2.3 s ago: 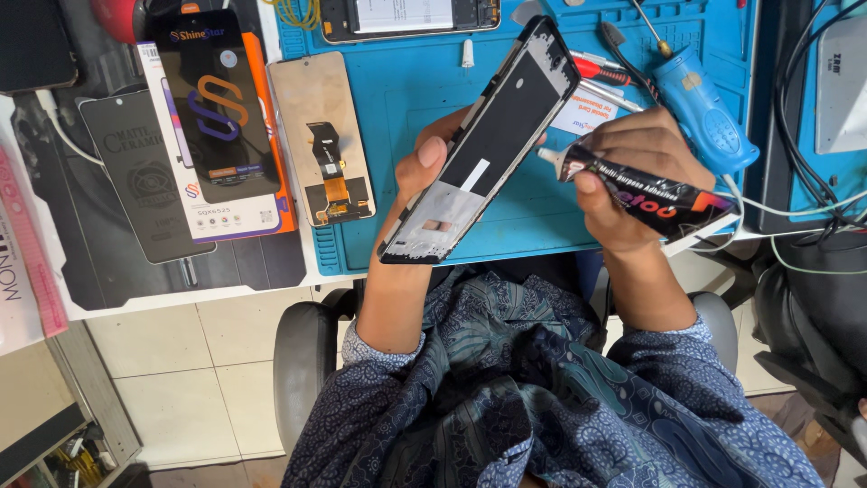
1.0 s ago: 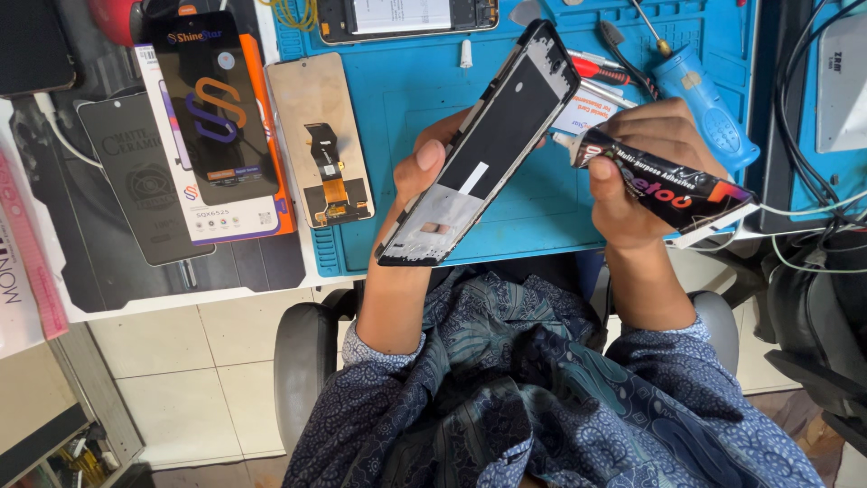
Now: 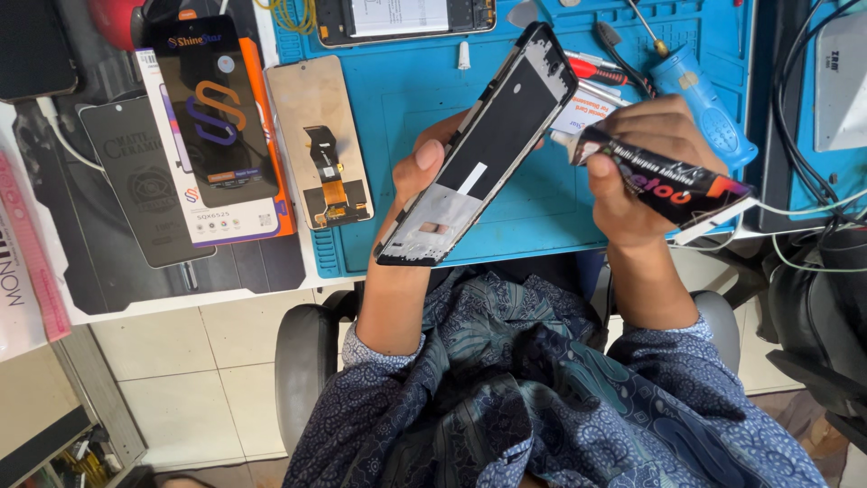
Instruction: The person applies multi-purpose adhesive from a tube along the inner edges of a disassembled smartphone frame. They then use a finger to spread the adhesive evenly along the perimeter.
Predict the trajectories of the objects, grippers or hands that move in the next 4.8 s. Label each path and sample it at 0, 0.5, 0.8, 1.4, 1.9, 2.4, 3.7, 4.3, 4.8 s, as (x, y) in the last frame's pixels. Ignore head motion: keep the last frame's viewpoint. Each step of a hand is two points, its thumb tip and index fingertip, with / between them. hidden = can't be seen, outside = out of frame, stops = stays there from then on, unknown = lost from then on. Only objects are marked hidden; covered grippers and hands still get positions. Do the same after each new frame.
black adhesive tube: (662, 180) (683, 175) (675, 177) (678, 176) (682, 174) (692, 167) (697, 162) (709, 155) (710, 154)
right hand: (589, 157)/(613, 140) (601, 156)/(632, 135) (592, 157)/(623, 134) (597, 154)/(627, 134) (601, 148)/(630, 131) (611, 145)/(639, 125) (616, 139)/(648, 119) (625, 131)/(659, 110) (624, 136)/(655, 112)

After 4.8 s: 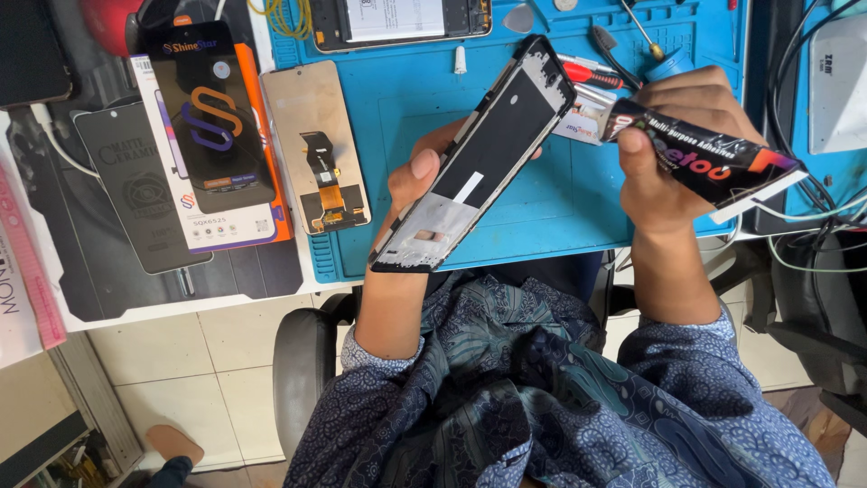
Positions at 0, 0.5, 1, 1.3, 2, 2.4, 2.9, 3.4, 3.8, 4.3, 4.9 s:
black adhesive tube: (703, 156) (708, 157) (728, 158) (729, 157) (694, 172) (697, 175) (698, 174) (700, 178) (709, 180) (711, 170) (705, 176)
left hand: (433, 152)/(512, 110) (429, 151)/(510, 111) (405, 140)/(512, 119) (402, 127)/(515, 128) (405, 135)/(516, 132) (404, 136)/(518, 136) (406, 136)/(520, 129) (404, 137)/(517, 137) (406, 142)/(520, 141) (407, 139)/(520, 131) (405, 130)/(520, 133)
right hand: (617, 138)/(648, 114) (620, 132)/(653, 111) (646, 144)/(671, 112) (655, 152)/(695, 95) (618, 151)/(654, 116) (627, 157)/(657, 119) (628, 159)/(658, 120) (633, 162)/(659, 124) (634, 162)/(657, 127) (631, 154)/(669, 116) (629, 158)/(661, 121)

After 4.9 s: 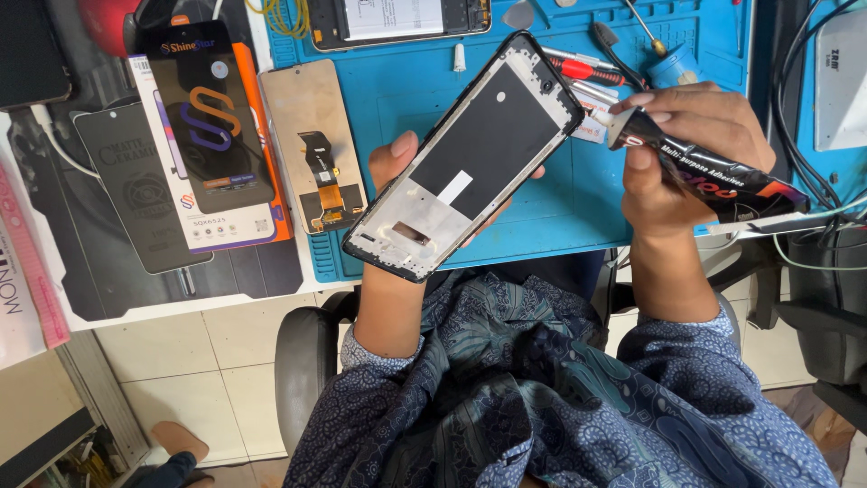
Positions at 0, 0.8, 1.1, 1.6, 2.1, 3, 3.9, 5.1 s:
smartphone frame: (463, 159) (463, 160) (462, 160) (471, 166) (530, 221) (546, 227) (549, 218) (549, 218)
black adhesive tube: (707, 174) (727, 164) (765, 149) (861, 40) (866, 66) (777, 103) (744, 111) (756, 148)
small white tube cap: (459, 57) (459, 57) (459, 57) (459, 57) (459, 57) (459, 57) (462, 45) (622, 188)
left hand: (402, 129)/(519, 131) (400, 133)/(512, 129) (397, 128)/(507, 122) (411, 165)/(500, 114) (547, 231)/(478, 152) (493, 236)/(457, 164) (459, 87)/(457, 84) (608, 221)/(613, 201)
right hand: (629, 156)/(663, 118) (658, 149)/(679, 114) (706, 132)/(734, 100) outside/(846, 70) outside/(804, 50) (742, 106)/(707, 86) (706, 121)/(670, 107) (702, 172)/(671, 142)

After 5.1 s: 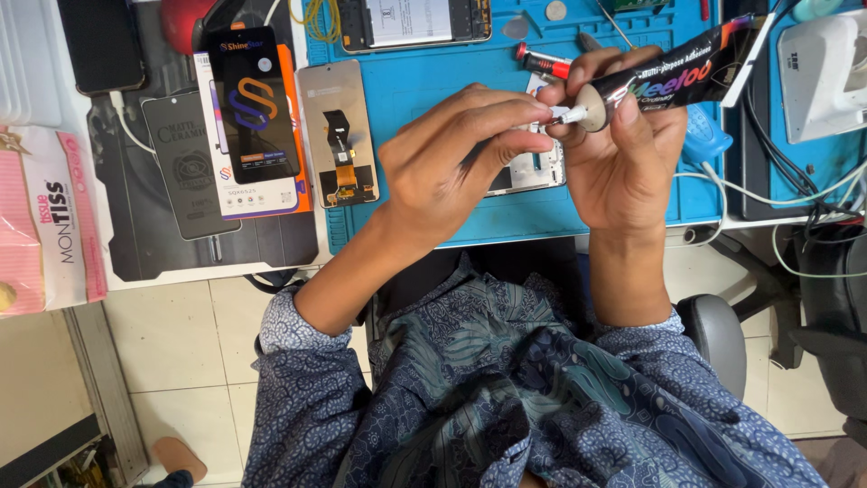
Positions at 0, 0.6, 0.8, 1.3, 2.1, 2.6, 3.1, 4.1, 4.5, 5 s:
smartphone frame: (512, 161) (512, 161) (512, 161) (512, 161) (512, 161) (512, 161) (512, 161) (496, 74) (374, 65) (362, 70)
black adhesive tube: (673, 77) (668, 78) (676, 84) (650, 117) (648, 33) (563, 17) (575, 11) stops
small white tube cap: (558, 114) (557, 114) (557, 115) (523, 114) (528, 74) (537, 35) hidden hidden (563, 54) (563, 54)
left hand: (542, 135)/(535, 100) (539, 134)/(533, 103) (544, 134)/(533, 101) (542, 130)/(519, 53) (545, 88)/(523, 58) (516, 119)/(473, 6) (453, 209)/(431, 90) (392, 44)/(528, 63) (333, 141)/(416, 29) (316, 146)/(405, 29)
right hand: (627, 98)/(605, 83) (626, 101)/(603, 88) (622, 106)/(611, 87) (575, 124)/(593, 94) (582, 70)/(603, 34) (572, 1)/(569, 15) (557, 73)/(597, 29) unknown

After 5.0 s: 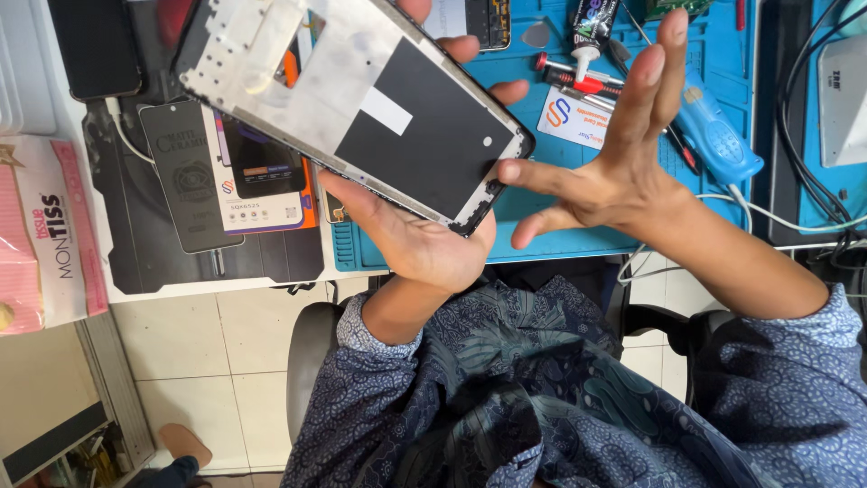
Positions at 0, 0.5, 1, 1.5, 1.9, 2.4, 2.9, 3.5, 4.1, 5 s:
smartphone frame: (360, 100) (384, 72) (400, 75) (476, 55) (552, 89) (544, 83) (546, 99) (548, 105) (531, 105) (543, 120)
left hand: (311, 187)/(408, 51) (305, 145)/(416, 39) (314, 150)/(444, 48) (376, 85)/(513, 29) (456, 66)/(581, 67) (454, 65)/(579, 61) (460, 73)/(579, 76) (467, 80)/(575, 88) (447, 86)/(548, 91) (455, 104)/(548, 98)
right hand: (523, 248)/(501, 170) (560, 251)/(531, 181) (577, 286)/(540, 206) (606, 301)/(568, 236) (629, 303)/(560, 251) (619, 349)/(558, 272) (639, 340)/(590, 241) (641, 325)/(597, 216) (627, 309)/(580, 204) (624, 323)/(571, 240)

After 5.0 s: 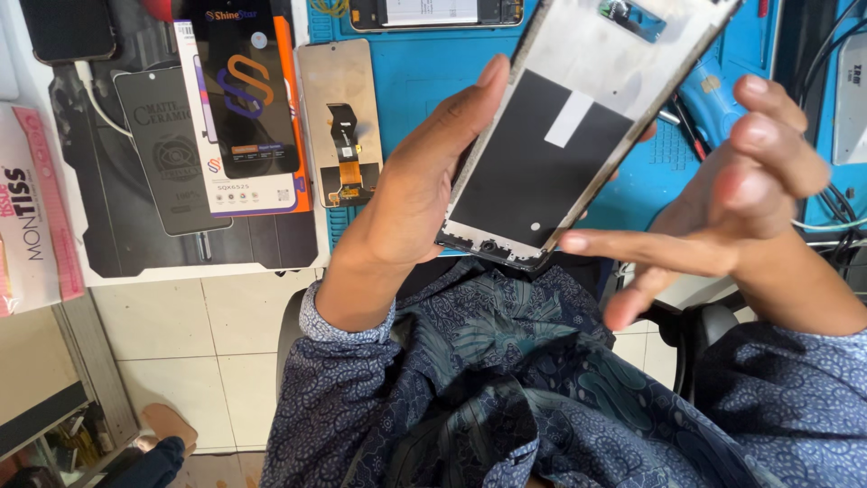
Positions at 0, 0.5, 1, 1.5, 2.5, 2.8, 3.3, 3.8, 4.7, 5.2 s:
smartphone frame: (576, 107) (555, 123) (557, 131) (557, 136) (535, 133) (534, 134) (537, 142) (540, 149) (539, 160) (534, 154)
left hand: (478, 84)/(577, 83) (470, 93)/(558, 98) (450, 129)/(490, 98) (450, 131)/(493, 107) (435, 119)/(477, 117) (431, 124)/(469, 114) (429, 138)/(464, 128) (432, 147)/(464, 135) (414, 185)/(459, 152) (419, 182)/(453, 148)
right hand: (635, 322)/(587, 235) (632, 325)/(594, 234) (633, 322)/(603, 231) (642, 321)/(600, 211) (636, 301)/(578, 196) (628, 333)/(584, 226) (628, 326)/(596, 212) (665, 296)/(616, 192) (622, 332)/(574, 237) (625, 336)/(615, 275)

